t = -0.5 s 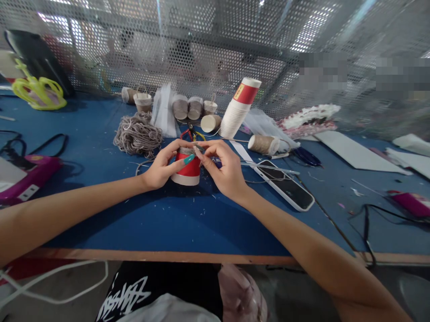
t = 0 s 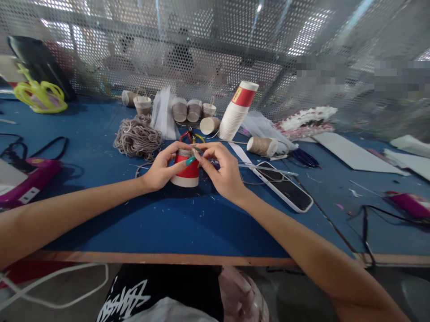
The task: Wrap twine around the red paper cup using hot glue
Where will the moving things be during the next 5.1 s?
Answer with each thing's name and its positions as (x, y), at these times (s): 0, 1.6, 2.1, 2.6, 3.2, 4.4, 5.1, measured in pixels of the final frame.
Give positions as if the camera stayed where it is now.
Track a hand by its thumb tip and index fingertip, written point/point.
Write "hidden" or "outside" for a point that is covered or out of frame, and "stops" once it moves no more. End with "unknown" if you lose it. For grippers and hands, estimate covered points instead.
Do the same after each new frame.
red paper cup: (185, 169) (188, 155) (190, 163) (191, 173) (181, 151) (172, 141) (190, 156)
blue hot glue gun: hidden (225, 172) (221, 168) (241, 149) (268, 123) hidden (242, 138)
strand of grey twine: (193, 150) (210, 162) (212, 170) (214, 179) (217, 150) hidden (212, 136)
left hand: (191, 161)/(192, 151) (195, 168)/(179, 138) (196, 173)/(182, 140) (191, 182)/(184, 148) (187, 155)/(171, 135) (172, 134)/(161, 132) (194, 159)/(181, 142)
right hand: (198, 155)/(204, 163) (218, 154)/(231, 152) (211, 173)/(231, 155) unknown

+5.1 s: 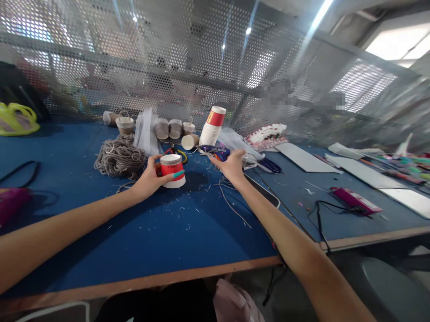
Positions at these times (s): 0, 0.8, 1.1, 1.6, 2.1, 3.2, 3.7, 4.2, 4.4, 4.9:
blue hot glue gun: (217, 152) (209, 164) stops
strand of grey twine: (191, 152) (198, 154) (214, 171) (213, 172) (212, 164) (201, 156) (193, 154) (190, 163) stops
left hand: (176, 174)/(164, 158) (176, 170)/(167, 161) (176, 170)/(167, 161) (176, 169)/(168, 161) (175, 170)/(168, 162) (179, 184)/(167, 155) (181, 170)/(175, 143) (179, 167)/(175, 148) (178, 168)/(174, 148) (179, 166)/(171, 143)
right hand: (210, 156)/(229, 147) (225, 187)/(217, 178) (224, 186)/(217, 179) (215, 175)/(217, 164) (212, 169)/(215, 164) (219, 152)/(210, 147) (215, 158)/(207, 148) (204, 160)/(203, 151) (201, 158)/(202, 156) (195, 167)/(195, 161)

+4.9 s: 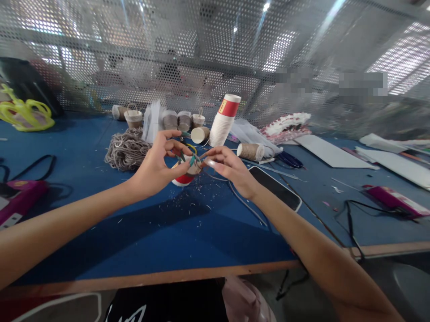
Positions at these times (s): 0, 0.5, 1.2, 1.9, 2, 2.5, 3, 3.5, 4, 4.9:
strand of grey twine: (200, 161) (199, 157) (198, 150) (201, 147) (201, 147) (200, 145) (207, 147) (208, 149) (219, 152) (211, 159)
left hand: (189, 161)/(181, 136) (189, 158)/(180, 136) (181, 151)/(172, 131) (179, 151)/(172, 133) (179, 152)/(173, 133) (173, 147)/(170, 136) (183, 158)/(179, 147) (185, 167)/(179, 151) (205, 161)/(214, 155) (203, 158)/(202, 162)
right hand: (207, 162)/(207, 155) (205, 162)/(202, 154) (207, 155)/(204, 154) (225, 145)/(222, 149) (230, 144)/(227, 150) (239, 139)/(238, 148) (234, 142)/(235, 148) (231, 145)/(233, 149) (230, 144)/(228, 153) (216, 155)/(230, 161)

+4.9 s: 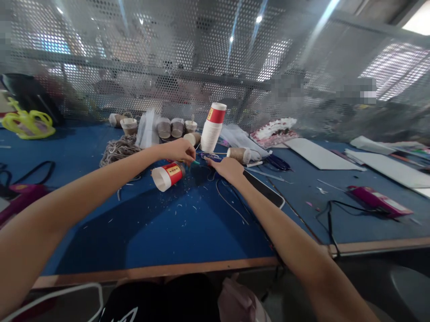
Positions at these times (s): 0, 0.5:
left hand: (192, 161)/(192, 165) (200, 170)/(197, 156)

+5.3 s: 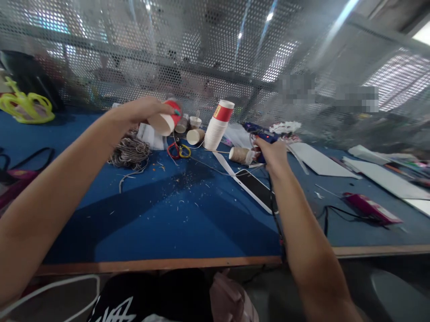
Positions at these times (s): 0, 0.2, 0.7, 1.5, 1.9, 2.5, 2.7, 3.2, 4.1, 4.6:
red paper cup: (166, 118) (209, 155) (229, 180) (185, 138) (180, 152) (174, 161) stops
blue hot glue gun: hidden (253, 131) (247, 133) (252, 134) (229, 141) (213, 154) stops
strand of grey twine: (202, 163) (188, 171) (195, 181) (201, 182) (203, 183) (198, 181) stops
left hand: (175, 113)/(169, 117) (208, 143)/(219, 148) (231, 177)/(238, 180) (193, 136)/(193, 132) (181, 152)/(179, 133) (177, 167)/(172, 146) (177, 167)/(173, 146) (177, 168)/(174, 147) (177, 166)/(173, 146) (177, 164)/(173, 145)

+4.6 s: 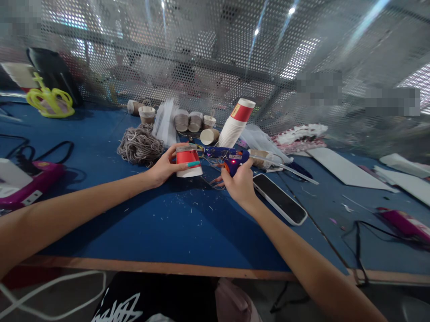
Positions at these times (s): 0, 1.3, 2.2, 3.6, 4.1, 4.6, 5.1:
red paper cup: (189, 161) (166, 151) (167, 151) (180, 168) (181, 167) (181, 174) (180, 175)
blue hot glue gun: (228, 157) (233, 159) (235, 167) stops
strand of grey twine: (213, 183) (212, 185) (205, 170) (213, 170) (209, 168) (204, 176) (201, 177)
left hand: (192, 165)/(188, 145) (162, 148)/(159, 144) (164, 149)/(162, 144) (181, 173)/(181, 153) (176, 161)/(185, 149) (176, 160)/(186, 156) (175, 158)/(184, 158)
right hand: (219, 168)/(233, 158) (228, 159)/(250, 154) (194, 151)/(200, 155) (206, 139)/(214, 159) (192, 135)/(198, 153) (187, 147)/(195, 162) (188, 151)/(199, 165)

